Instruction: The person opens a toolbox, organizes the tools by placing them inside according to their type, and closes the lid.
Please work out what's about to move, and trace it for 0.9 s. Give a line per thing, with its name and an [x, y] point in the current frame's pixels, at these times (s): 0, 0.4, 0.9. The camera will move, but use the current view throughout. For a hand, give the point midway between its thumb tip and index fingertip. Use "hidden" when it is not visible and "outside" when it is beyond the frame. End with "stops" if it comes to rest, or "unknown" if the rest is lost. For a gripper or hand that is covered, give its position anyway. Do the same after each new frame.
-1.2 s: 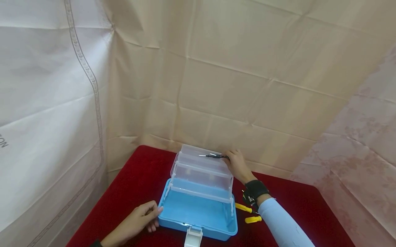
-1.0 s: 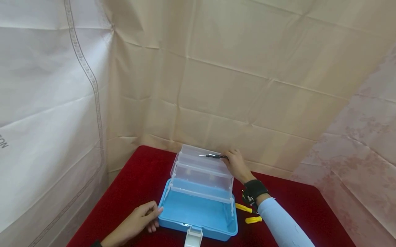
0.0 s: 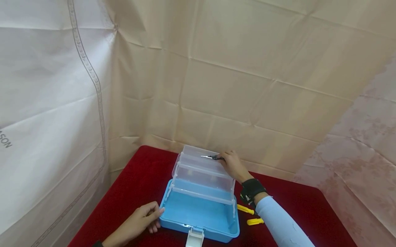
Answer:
right hand: [218, 160] [217, 161] [246, 178]

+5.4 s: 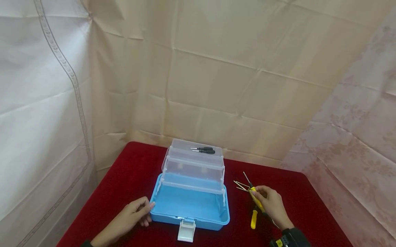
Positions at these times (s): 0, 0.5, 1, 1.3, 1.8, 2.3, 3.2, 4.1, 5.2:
yellow-handled screwdriver: [254, 191] [251, 190] [249, 188] [248, 187] [246, 186] [244, 186] [241, 185] [237, 184] [225, 181]
right hand: [253, 190] [251, 189] [249, 188] [248, 187] [246, 187] [244, 186] [241, 186] [237, 185] [225, 182]

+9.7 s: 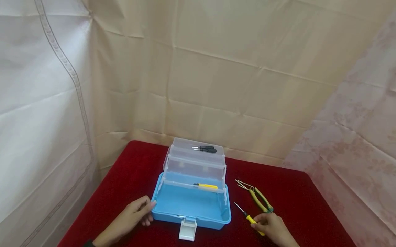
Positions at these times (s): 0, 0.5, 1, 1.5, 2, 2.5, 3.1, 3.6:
yellow-handled screwdriver: [251, 220] [256, 208] [257, 203] [256, 199] [255, 197] [253, 195] [250, 193] [246, 191]
right hand: [252, 224] [256, 212] [258, 205] [257, 202] [255, 199] [254, 197] [252, 195] [248, 192]

